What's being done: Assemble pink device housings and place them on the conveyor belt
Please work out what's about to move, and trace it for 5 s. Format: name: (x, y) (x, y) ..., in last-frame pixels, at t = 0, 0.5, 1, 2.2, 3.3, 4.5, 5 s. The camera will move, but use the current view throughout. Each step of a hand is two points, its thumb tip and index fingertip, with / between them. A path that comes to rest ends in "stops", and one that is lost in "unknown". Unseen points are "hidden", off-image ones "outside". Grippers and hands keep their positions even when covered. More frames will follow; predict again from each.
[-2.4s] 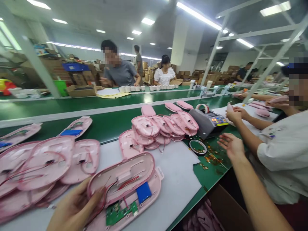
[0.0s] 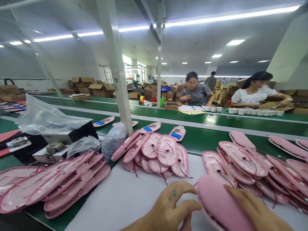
pink housing lid with wires: (222, 204) (200, 132) (229, 133) stops
pink housing base with circuit board: (214, 219) (202, 139) (212, 142) stops
pink housing base with circuit board: (177, 133) (177, 133) (184, 126) outside (228, 230) stops
pink housing lid with wires: (167, 150) (167, 150) (167, 150) (268, 224) (238, 204) (218, 180) (222, 183)
right hand: (232, 211)/(224, 181) (191, 131)/(203, 128) (188, 118)/(191, 122) (281, 211)/(273, 202) (248, 191)/(237, 186) (213, 179)/(216, 177) outside

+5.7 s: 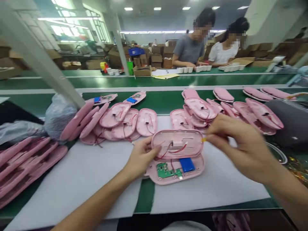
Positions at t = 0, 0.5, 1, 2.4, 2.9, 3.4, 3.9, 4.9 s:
pink housing lid with wires: (177, 144) (182, 144) (180, 144) (185, 96) stops
pink housing base with circuit board: (135, 98) (135, 98) (135, 98) (142, 102) (176, 168) (178, 167) (179, 165) (179, 165)
pink housing lid with wires: (147, 122) (147, 122) (147, 122) (147, 122) (147, 122) (150, 127) (193, 148) (178, 147)
left hand: (166, 146)/(163, 147) (163, 150)/(165, 149) (161, 150)/(165, 149) unknown
right hand: (216, 137)/(215, 143) (164, 142)/(171, 144) (175, 142)/(180, 143) (140, 96)/(145, 97) (166, 145)/(166, 151) (148, 115)/(140, 114) (201, 134)/(198, 132) (165, 138)/(166, 139)

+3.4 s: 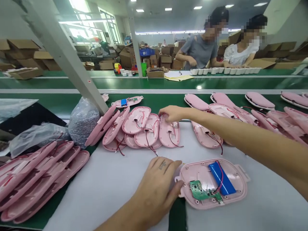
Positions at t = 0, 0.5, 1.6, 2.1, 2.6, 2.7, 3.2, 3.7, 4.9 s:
pink housing base with circuit board: (213, 184) (212, 180) (212, 180) (212, 180) (212, 180) (212, 180) (212, 180) (212, 180) (178, 108)
pink housing lid with wires: (169, 132) (226, 161) (208, 158) (201, 155) (195, 152) (207, 156) (206, 158) (209, 156) (180, 103)
small piece of amber tape: hidden hidden hidden hidden hidden outside (253, 155) (199, 154) hidden
left hand: (181, 182)/(185, 168) (183, 166)/(181, 169) (200, 156)/(199, 154) unknown
right hand: (169, 119)/(160, 117) (243, 148)/(237, 145) (198, 149)/(199, 150) outside outside outside (202, 157)/(204, 160) (200, 154)/(209, 149) (180, 114)/(188, 109)

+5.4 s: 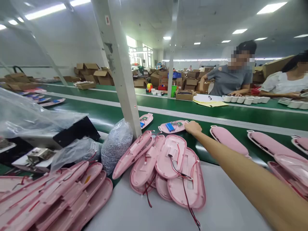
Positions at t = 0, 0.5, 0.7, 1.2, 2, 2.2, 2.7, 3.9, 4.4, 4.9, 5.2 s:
pink housing base with circuit board: (200, 152) outside hidden outside hidden hidden hidden hidden hidden hidden hidden
pink housing lid with wires: (171, 156) (171, 156) (171, 156) (174, 150) outside outside outside outside outside outside outside

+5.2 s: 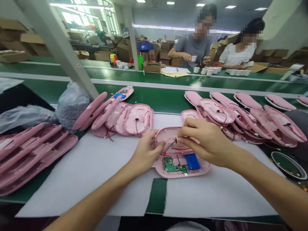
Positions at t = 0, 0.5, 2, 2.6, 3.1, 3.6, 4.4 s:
pink housing base with circuit board: (183, 164) (183, 164) (172, 169) (168, 108) (174, 107) stops
pink housing lid with wires: (176, 139) (180, 138) (175, 155) (168, 101) (175, 101) stops
pink housing base with circuit board: (122, 94) (122, 94) (122, 94) (122, 94) (135, 98) (142, 107) (188, 170)
pink housing lid with wires: (137, 119) (137, 119) (137, 119) (137, 119) (137, 119) (136, 123) (202, 145)
left hand: (169, 141)/(169, 135) (163, 144)/(166, 139) (149, 173)/(162, 156) (158, 166)/(161, 162) unknown
right hand: (185, 139)/(187, 144) (167, 139)/(173, 140) (183, 171)/(174, 141) (157, 102)/(168, 98) (129, 84)/(135, 92) unknown

